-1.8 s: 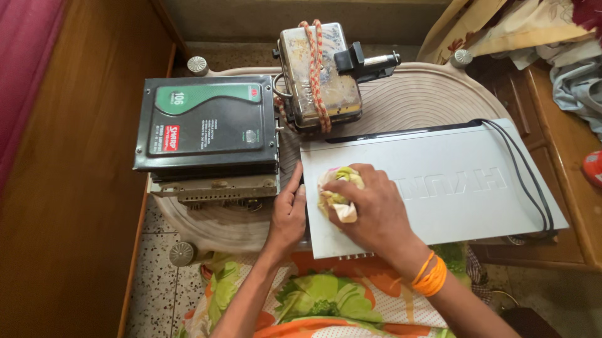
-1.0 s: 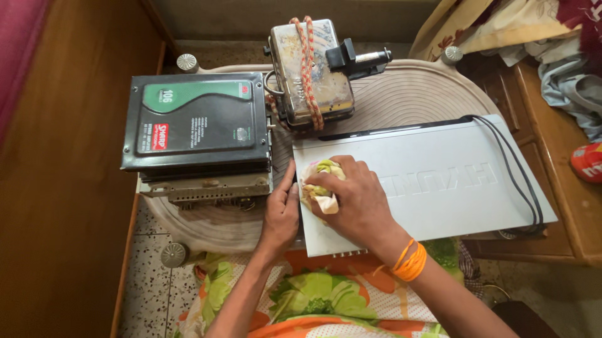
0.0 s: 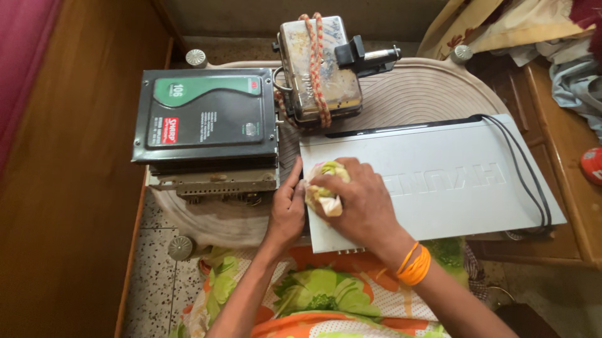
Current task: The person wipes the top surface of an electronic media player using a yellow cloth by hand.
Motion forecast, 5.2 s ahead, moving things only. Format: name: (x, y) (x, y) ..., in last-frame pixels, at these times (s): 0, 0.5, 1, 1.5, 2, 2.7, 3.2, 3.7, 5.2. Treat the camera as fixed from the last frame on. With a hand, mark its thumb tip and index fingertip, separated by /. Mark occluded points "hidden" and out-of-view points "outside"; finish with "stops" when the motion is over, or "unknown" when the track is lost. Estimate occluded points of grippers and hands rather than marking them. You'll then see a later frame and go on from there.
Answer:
yellow patterned cloth: (326, 186) (323, 186) (330, 195) (329, 202) (329, 203) (328, 193) (326, 199) (328, 199) (334, 215)
right hand: (314, 201)/(315, 182) (312, 204)/(311, 181) (320, 214)/(317, 192) (319, 222)/(318, 200) (320, 223)/(318, 201) (318, 211)/(318, 188) (317, 218)/(316, 195) (320, 218)/(316, 194) (327, 238)/(321, 211)

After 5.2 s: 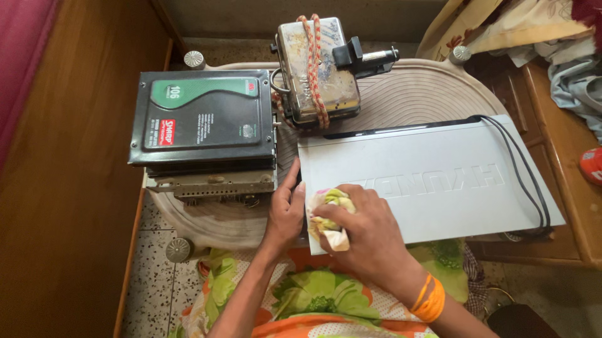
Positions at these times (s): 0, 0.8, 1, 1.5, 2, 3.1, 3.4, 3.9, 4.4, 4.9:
yellow patterned cloth: (331, 216) (330, 196) (338, 204) (333, 197) (331, 193) (328, 206) (339, 209) (334, 208) (330, 215) (330, 215)
right hand: (325, 240)/(318, 212) (317, 213)/(317, 191) (327, 222)/(325, 198) (320, 214)/(319, 191) (318, 212)/(317, 190) (318, 226)/(317, 202) (329, 227)/(328, 204) (325, 227)/(321, 202) (323, 249)/(318, 213) (323, 237)/(319, 213)

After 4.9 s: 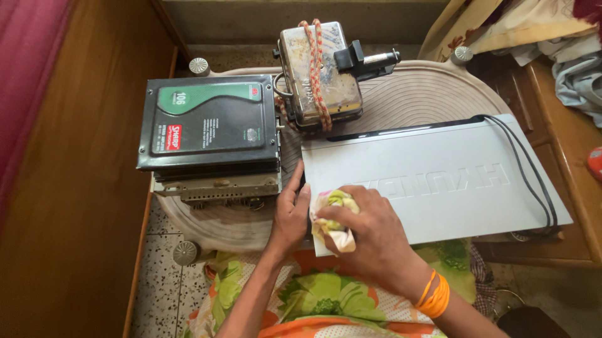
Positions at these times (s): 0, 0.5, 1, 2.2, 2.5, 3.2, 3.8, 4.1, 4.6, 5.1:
yellow patterned cloth: (334, 218) (336, 214) (347, 208) (340, 190) (353, 176) (341, 176) (333, 174) (332, 162) (323, 159) (320, 159)
right hand: (327, 240)/(323, 215) (327, 233)/(324, 210) (338, 225)/(334, 202) (330, 206)/(328, 184) (339, 187)/(341, 167) (328, 191)/(330, 170) (323, 189)/(321, 170) (323, 177)/(322, 157) (313, 175)/(314, 156) (309, 174)/(310, 154)

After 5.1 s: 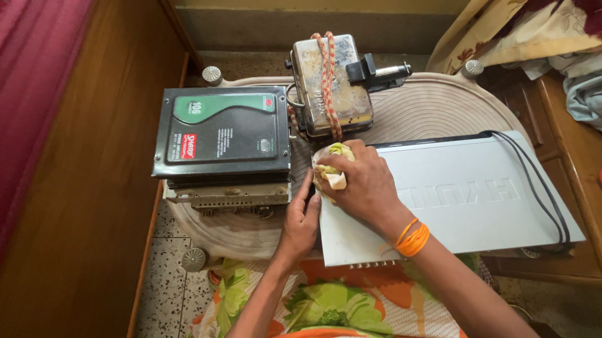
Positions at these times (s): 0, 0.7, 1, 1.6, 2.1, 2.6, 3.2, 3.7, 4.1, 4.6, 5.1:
yellow patterned cloth: (331, 167) (331, 159) (336, 160) (329, 156) (327, 157) (323, 157) (328, 164) (332, 164) (332, 157) stops
right hand: (320, 182)/(322, 162) (320, 170)/(321, 152) (326, 177)/(327, 153) (317, 170)/(324, 149) (314, 173)/(318, 151) (312, 171)/(316, 150) (317, 181)/(320, 159) (320, 183)/(322, 159) (318, 169)/(325, 151) stops

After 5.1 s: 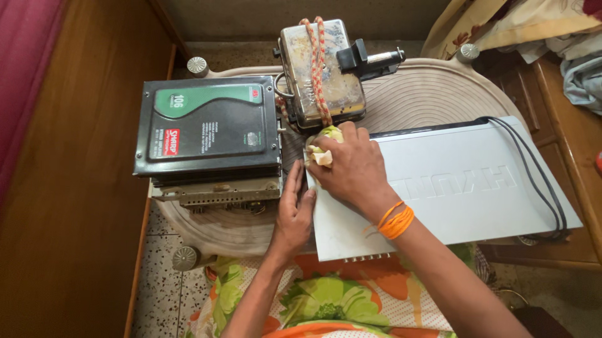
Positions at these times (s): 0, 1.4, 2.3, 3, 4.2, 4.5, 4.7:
yellow patterned cloth: (324, 149) (333, 171) (334, 146) (317, 150) (339, 144) (348, 148) (342, 143)
right hand: (310, 165)/(315, 144) (322, 187)/(321, 166) (323, 158)/(329, 142) (303, 158)/(316, 140) (328, 148)/(338, 134) (336, 155)/(346, 142) (330, 146)/(342, 135)

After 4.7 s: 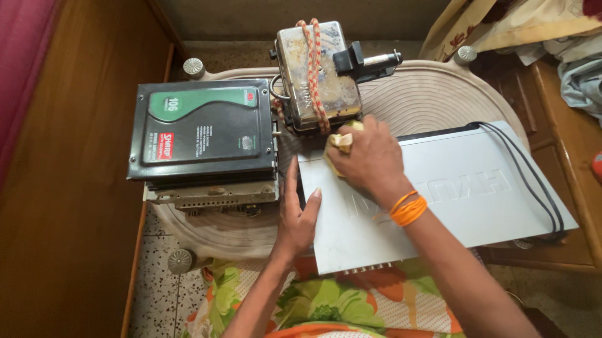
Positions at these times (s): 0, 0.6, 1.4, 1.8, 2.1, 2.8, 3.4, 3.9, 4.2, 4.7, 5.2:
yellow patterned cloth: (341, 145) (340, 147) (340, 142) (343, 147) (341, 155) (341, 148) (343, 154) (341, 159) (336, 151) (334, 156) (337, 161)
left hand: (318, 191)/(295, 158) (317, 192)/(294, 159) (308, 152)/(303, 143) (306, 149)/(304, 142) (300, 149)/(304, 141) (299, 151)/(307, 142) (294, 149)/(300, 137) stops
right hand: (329, 148)/(342, 136) (330, 153)/(338, 139) (329, 148)/(340, 137) (333, 152)/(339, 140) (331, 164)/(333, 146) (331, 156)/(336, 141) (332, 166)/(334, 147) (330, 171)/(332, 151) (325, 162)/(328, 144) (322, 168)/(326, 150) (325, 173)/(328, 153)

